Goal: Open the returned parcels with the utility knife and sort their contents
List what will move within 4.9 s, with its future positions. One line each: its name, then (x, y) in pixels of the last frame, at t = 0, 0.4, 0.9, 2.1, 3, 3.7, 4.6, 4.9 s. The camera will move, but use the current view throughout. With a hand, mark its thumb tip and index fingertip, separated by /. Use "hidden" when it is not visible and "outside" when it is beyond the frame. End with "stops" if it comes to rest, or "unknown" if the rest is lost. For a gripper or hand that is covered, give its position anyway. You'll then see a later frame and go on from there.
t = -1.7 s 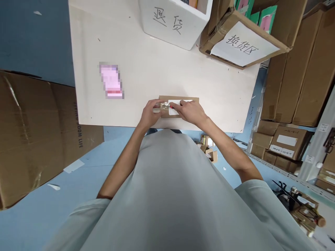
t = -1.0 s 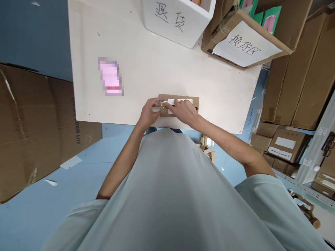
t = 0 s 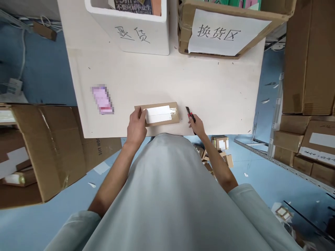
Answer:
small brown cardboard parcel: (159, 114) (153, 114) (138, 115) (87, 124) (108, 125) (172, 106) (157, 113) (138, 117)
red and black utility knife: (191, 119) (182, 119) (170, 110) (138, 134) (162, 111) (199, 112) (202, 115) (202, 115)
left hand: (147, 122)/(147, 110) (141, 121)/(137, 107) (139, 123)/(136, 110) (127, 117)/(130, 111) (128, 118)/(126, 110) (164, 112)/(162, 104) unknown
right hand: (190, 116)/(189, 117) (178, 112)/(177, 115) (166, 113)/(167, 110) (136, 138)/(138, 126) (153, 114)/(161, 109) (194, 107)/(195, 109) (179, 114)/(182, 117) (172, 117)/(173, 119)

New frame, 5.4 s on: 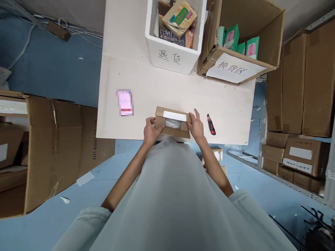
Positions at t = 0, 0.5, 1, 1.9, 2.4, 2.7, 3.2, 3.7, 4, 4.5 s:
translucent white packing wrap: (173, 123) (173, 123) (173, 123) (177, 119) (173, 121) (175, 115) (177, 94) stops
left hand: (163, 126)/(155, 118) (163, 123)/(157, 112) (168, 126)/(174, 125) (169, 123)/(173, 113) (168, 120)/(172, 120) (171, 112)/(177, 110) (172, 86)/(177, 84) (173, 115)/(176, 111) (172, 125)/(177, 119) (171, 125)/(177, 118)
right hand: (188, 122)/(188, 114) (188, 107)/(191, 111) (178, 125)/(179, 116) (181, 127)/(180, 117) (179, 124)/(174, 121) (181, 117)/(177, 114) (186, 91)/(182, 86) (188, 112)/(185, 108) (183, 127)/(180, 120) (187, 127)/(183, 121)

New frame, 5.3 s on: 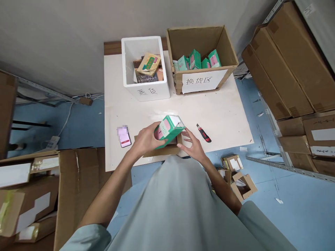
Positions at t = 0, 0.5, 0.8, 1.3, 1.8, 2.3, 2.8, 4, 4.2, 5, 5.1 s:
small brown cardboard parcel: (160, 146) (159, 143) (159, 143) (160, 143) (168, 143) (168, 143) (168, 143) (164, 142) (165, 142) (155, 116) (155, 118)
green and pink product box: (169, 130) (201, 126) (195, 131) (191, 135) stops
translucent white packing wrap: (160, 116) (160, 116) (160, 116) (160, 116) (160, 116) (164, 120) (161, 122) (163, 139) (164, 139) (156, 115) (155, 116)
left hand: (167, 140)/(165, 125) (198, 126)/(194, 117) (182, 130)/(179, 122) (145, 143)/(137, 139) (139, 132)/(142, 132) (160, 130)/(157, 113) (158, 122)/(162, 122) (147, 143)/(138, 133) (148, 142)/(146, 139) (135, 119)/(141, 119) (138, 127)/(139, 127)
right hand: (178, 144)/(183, 126) (197, 136)/(203, 121) (195, 141)/(198, 130) (174, 141)/(176, 139) (185, 121)/(186, 122) (169, 127)/(168, 111) (166, 125)/(162, 122) (178, 138)/(181, 128) (179, 137)/(183, 135) (170, 111)/(175, 109) (172, 113)/(178, 109)

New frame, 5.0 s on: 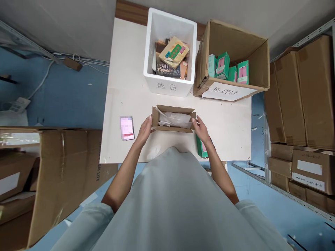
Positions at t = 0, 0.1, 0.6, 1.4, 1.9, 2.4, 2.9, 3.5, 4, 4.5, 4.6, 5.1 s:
small brown cardboard parcel: (174, 119) (174, 122) (174, 134) (178, 118) (179, 114) stops
green and pink product box: (202, 146) (202, 146) (202, 146) (202, 146) (202, 146) (202, 146) (202, 146) (203, 141) (214, 150) (219, 152) (220, 154) (218, 147)
small translucent wrap piece: (154, 151) (154, 151) (154, 151) (154, 151) (156, 152) (169, 145) (183, 113) hidden hidden hidden hidden hidden
left hand: (152, 117)/(154, 116) (152, 127)/(150, 123) (162, 142)/(160, 137) (159, 114)/(160, 117) (159, 154)/(157, 147) (167, 141)/(169, 140) (176, 113)/(181, 108) (193, 145)/(193, 142) (209, 138)/(207, 136) (219, 135)/(213, 122) (220, 135)/(215, 122) (207, 135)/(203, 129)
right hand: (193, 119)/(194, 116) (197, 124)/(200, 118) (185, 145)/(195, 132) (195, 117)/(195, 121) (182, 141)/(181, 135) (171, 144)/(171, 135) (193, 116)/(192, 110) (199, 151)/(208, 142) (213, 156)/(207, 152) (216, 162)/(208, 149) (216, 163)/(210, 147) (221, 151)/(223, 135)

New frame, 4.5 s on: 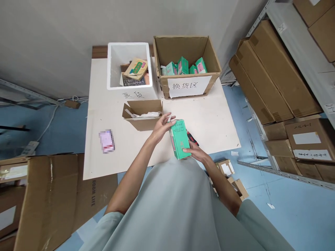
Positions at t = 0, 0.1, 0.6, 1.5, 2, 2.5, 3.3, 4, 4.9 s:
green and pink product box: (181, 139) (181, 140) (183, 134) (176, 138) (173, 142) (173, 144) (179, 142) stops
light green bottle: hidden hidden hidden hidden hidden (187, 134) (186, 126) (174, 123) (182, 132)
left hand: (175, 121)/(173, 113) (175, 121)/(173, 112) (166, 126)/(169, 123) (163, 137)/(163, 135) (161, 140)/(161, 137) (162, 148)/(159, 141) (169, 134)/(175, 135) (177, 136)/(169, 122) (177, 143)/(183, 139)
right hand: (182, 150)/(178, 141) (182, 151)/(179, 139) (189, 139)/(188, 124) (187, 131)/(185, 129) (183, 138)/(182, 133) (189, 133)/(192, 131) (199, 114)/(195, 106) (182, 108)/(182, 106) (187, 114)/(180, 107)

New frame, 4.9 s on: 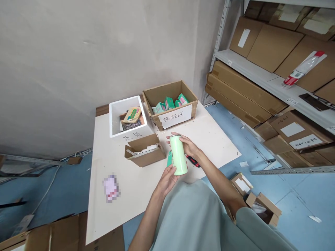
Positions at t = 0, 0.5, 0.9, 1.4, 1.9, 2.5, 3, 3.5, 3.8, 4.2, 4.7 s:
light green bottle: (178, 155) (176, 154) (182, 156) (176, 154) (181, 155) (180, 157) (191, 146) (186, 142) (180, 144) (182, 148) (182, 148)
left hand: (176, 166)/(182, 162) (180, 163)/(171, 155) (174, 162)/(185, 162) (179, 165)/(173, 156) (177, 161)/(180, 162) (180, 168)/(174, 158) (178, 172)/(166, 167) (164, 178)/(159, 167) (162, 179)/(157, 168) (162, 178)/(157, 167) (162, 175)/(159, 164)
right hand: (178, 139)/(172, 135) (173, 135)/(176, 131) (182, 137)/(179, 134) (181, 139)/(178, 141) (184, 141)/(181, 140) (182, 141)/(180, 141) (193, 138)/(195, 134) (192, 137)/(194, 131) (183, 142)/(185, 133) (186, 145)/(186, 136) (185, 144)/(184, 136)

